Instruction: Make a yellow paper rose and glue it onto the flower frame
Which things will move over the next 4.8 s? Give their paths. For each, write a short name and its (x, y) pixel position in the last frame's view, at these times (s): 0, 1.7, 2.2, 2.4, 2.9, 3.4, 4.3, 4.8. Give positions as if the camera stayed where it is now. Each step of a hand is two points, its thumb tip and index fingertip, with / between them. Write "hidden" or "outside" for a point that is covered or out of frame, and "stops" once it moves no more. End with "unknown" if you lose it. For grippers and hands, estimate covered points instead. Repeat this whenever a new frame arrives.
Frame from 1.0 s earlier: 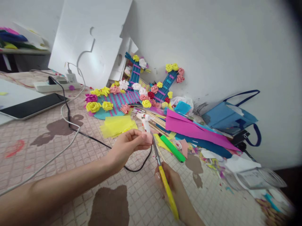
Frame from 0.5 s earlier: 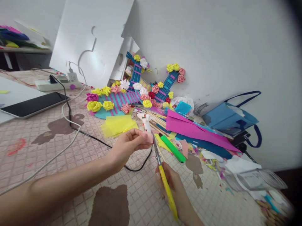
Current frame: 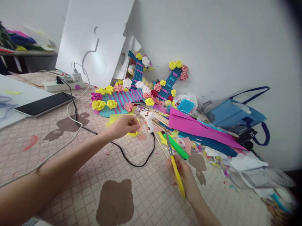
yellow-handled scissors: (173, 160) (198, 160) stops
yellow paper rose: (134, 132) (134, 132) (134, 132) (133, 130) (132, 128) (119, 128) (116, 128) (112, 127)
small pink paper piece: (141, 127) (143, 138) hidden hidden hidden hidden hidden hidden
right hand: (164, 164)/(170, 168) (181, 156)/(179, 149) (146, 144)/(143, 142) (137, 138)/(138, 131) (132, 135)/(132, 122) (124, 141)/(124, 121) (122, 136)/(127, 124) (112, 138)/(121, 121)

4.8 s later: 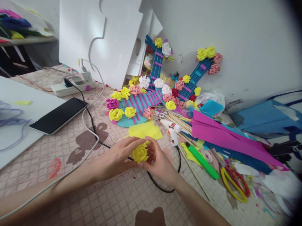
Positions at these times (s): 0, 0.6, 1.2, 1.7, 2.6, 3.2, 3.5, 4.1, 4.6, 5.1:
yellow paper rose: (140, 153) (119, 142) (117, 135) (118, 134) (119, 143) stops
white hot glue gun: (172, 129) (172, 129) (172, 129) (171, 128) (178, 125) (188, 127) (179, 127) (146, 123) (136, 124) (135, 123)
stack of yellow paper sheets: (145, 131) (137, 136) (141, 146) stops
small pink paper piece: hidden hidden (168, 151) (167, 154) (167, 152) (158, 143) (144, 137) (117, 126) (119, 128) (119, 128)
left hand: (138, 162)/(148, 142) (118, 149)/(120, 128) (118, 141)/(117, 123) (121, 139)/(119, 120) (166, 153)/(165, 152) (156, 144)/(155, 144) (126, 132)/(125, 135) (120, 128)/(117, 129) (119, 128)/(119, 129) (118, 127)/(116, 126)
right hand: (140, 163)/(145, 138) (138, 139)/(138, 124) (165, 144)/(166, 147) (167, 133)/(169, 132) (172, 131)/(173, 137) (182, 133)/(179, 130) (174, 136)/(171, 132) (145, 133)/(143, 130) (135, 131)/(134, 129) (134, 130)/(131, 125)

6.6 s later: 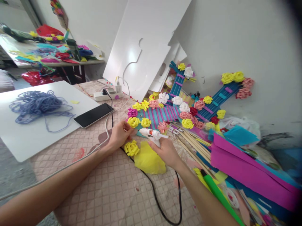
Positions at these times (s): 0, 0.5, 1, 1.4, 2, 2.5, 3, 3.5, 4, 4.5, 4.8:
white hot glue gun: (151, 135) (149, 134) (149, 133) (149, 133) (167, 138) (198, 146) (204, 147) (170, 138) (154, 137) stops
small pink paper piece: (178, 183) (178, 183) (178, 183) (178, 183) (178, 183) (178, 183) (180, 179) (137, 133) (136, 136) (137, 138) (138, 139)
left hand: (135, 129)/(130, 129) (135, 130)/(130, 129) (133, 129)/(129, 129) (133, 136)/(136, 136) (133, 135)/(136, 134) (173, 177)/(171, 177) (179, 178)/(179, 179) (139, 133)/(133, 132) (136, 134)/(132, 133) (136, 136)/(138, 135) (136, 138)/(140, 136)
right hand: (150, 142)/(147, 137) (147, 140)/(145, 133) (147, 140)/(144, 132) (147, 140)/(145, 132) (164, 143)/(163, 150) (195, 151)/(189, 155) (200, 153)/(192, 158) (168, 145)/(167, 149) (153, 144)/(150, 142) stops

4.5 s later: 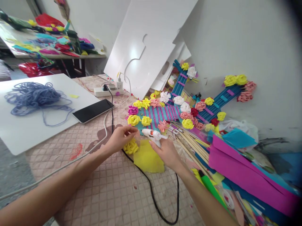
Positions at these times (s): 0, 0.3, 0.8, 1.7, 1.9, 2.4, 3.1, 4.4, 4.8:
yellow paper rose: (131, 146) (131, 146) (131, 146) (131, 146) (131, 146) (131, 146) (131, 146) (137, 136) (138, 137)
white hot glue gun: (153, 135) (153, 136) (160, 137) (164, 138) (165, 138) (165, 138) (170, 140) (166, 153) (166, 154)
left hand: (136, 134)/(138, 133) (136, 136)/(140, 134) (137, 137)/(142, 135) (140, 139)/(144, 136) (140, 139)/(143, 135) (138, 137)/(140, 137) (136, 138)/(139, 134) (136, 130)/(141, 132) (137, 130)/(142, 133)
right hand: (151, 142)/(149, 138) (152, 142)/(150, 139) (157, 143)/(154, 138) (161, 145)/(158, 137) (162, 145)/(159, 138) (163, 146)/(160, 138) (167, 147)/(166, 153) (163, 164)/(160, 161) (163, 165)/(162, 165)

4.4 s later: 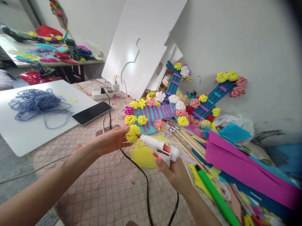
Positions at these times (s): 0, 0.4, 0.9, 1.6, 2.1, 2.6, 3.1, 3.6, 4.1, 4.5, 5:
yellow paper rose: (133, 134) (134, 135) (133, 134) (132, 133) (130, 124) (137, 129) stops
white hot glue gun: (159, 148) (160, 148) (158, 150) (158, 151) (166, 144) stops
left hand: (131, 128)/(136, 130) (132, 128)/(137, 131) (131, 128)/(136, 129) (129, 128)/(135, 129) (132, 129)/(130, 118) (140, 134)/(142, 122) (139, 132)/(143, 122) (138, 134)/(141, 125) (137, 132)/(140, 125) (137, 131)/(141, 125) (135, 133)/(139, 123)
right hand: (156, 158)/(154, 156) (157, 158)/(157, 160) (155, 160)/(156, 163) (155, 161)/(155, 163) (161, 153)/(158, 151) (165, 151)/(160, 147) (165, 152)/(160, 149) (164, 152)/(160, 150) stops

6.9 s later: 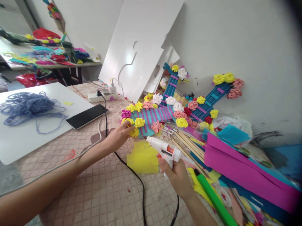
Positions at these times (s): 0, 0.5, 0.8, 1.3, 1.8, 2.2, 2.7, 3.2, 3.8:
white hot glue gun: (164, 149) (164, 149) (164, 149) (164, 149) (164, 149) (165, 149) (166, 149) (176, 153) (196, 180)
right hand: (160, 158)/(157, 157) (159, 158)/(156, 157) (159, 159)/(156, 158) (159, 158)/(156, 158) (159, 159)/(156, 157) (160, 158)/(157, 156) (161, 158)/(158, 153) (171, 161)/(165, 164) (192, 186)/(182, 184)

